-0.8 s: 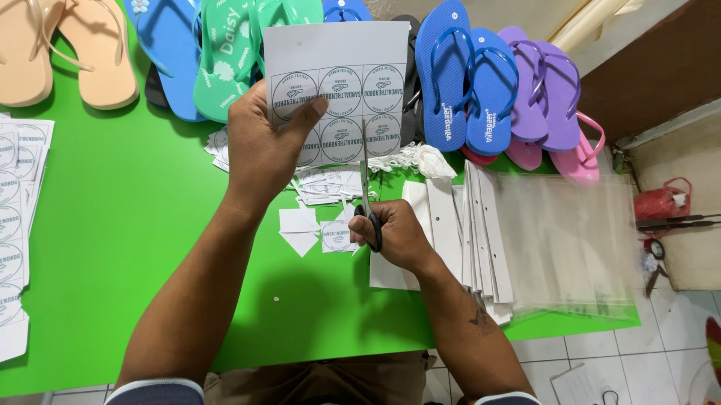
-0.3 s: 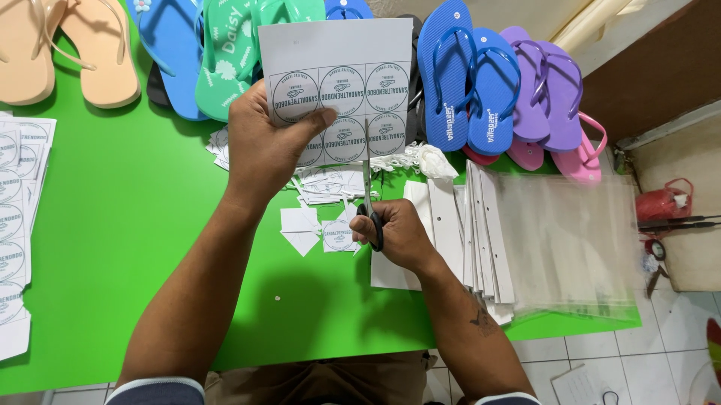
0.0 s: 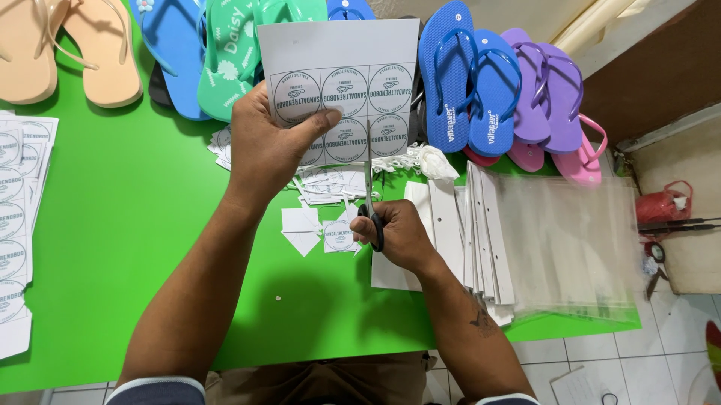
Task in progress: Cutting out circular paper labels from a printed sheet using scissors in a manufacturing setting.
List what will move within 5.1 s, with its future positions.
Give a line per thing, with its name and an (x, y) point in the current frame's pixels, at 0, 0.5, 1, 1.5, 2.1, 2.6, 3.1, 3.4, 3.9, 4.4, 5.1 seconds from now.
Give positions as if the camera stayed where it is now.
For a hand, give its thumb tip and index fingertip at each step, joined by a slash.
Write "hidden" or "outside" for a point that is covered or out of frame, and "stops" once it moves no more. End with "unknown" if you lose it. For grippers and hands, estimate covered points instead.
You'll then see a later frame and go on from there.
printed paper sheet of circular labels: (339, 93) (335, 94) (337, 97) (342, 104) (343, 103) (342, 103) (352, 114) (352, 112) (350, 113) (352, 120) (353, 119)
left hand: (341, 116)/(323, 92) (344, 118)/(326, 100) (341, 123)/(326, 104) (344, 129)/(329, 109) (347, 128)/(330, 111) (346, 128)/(331, 110) (354, 139)/(343, 118) (353, 137)/(342, 117) (357, 135)/(340, 117) (357, 139)/(343, 120) (358, 140)/(344, 121)

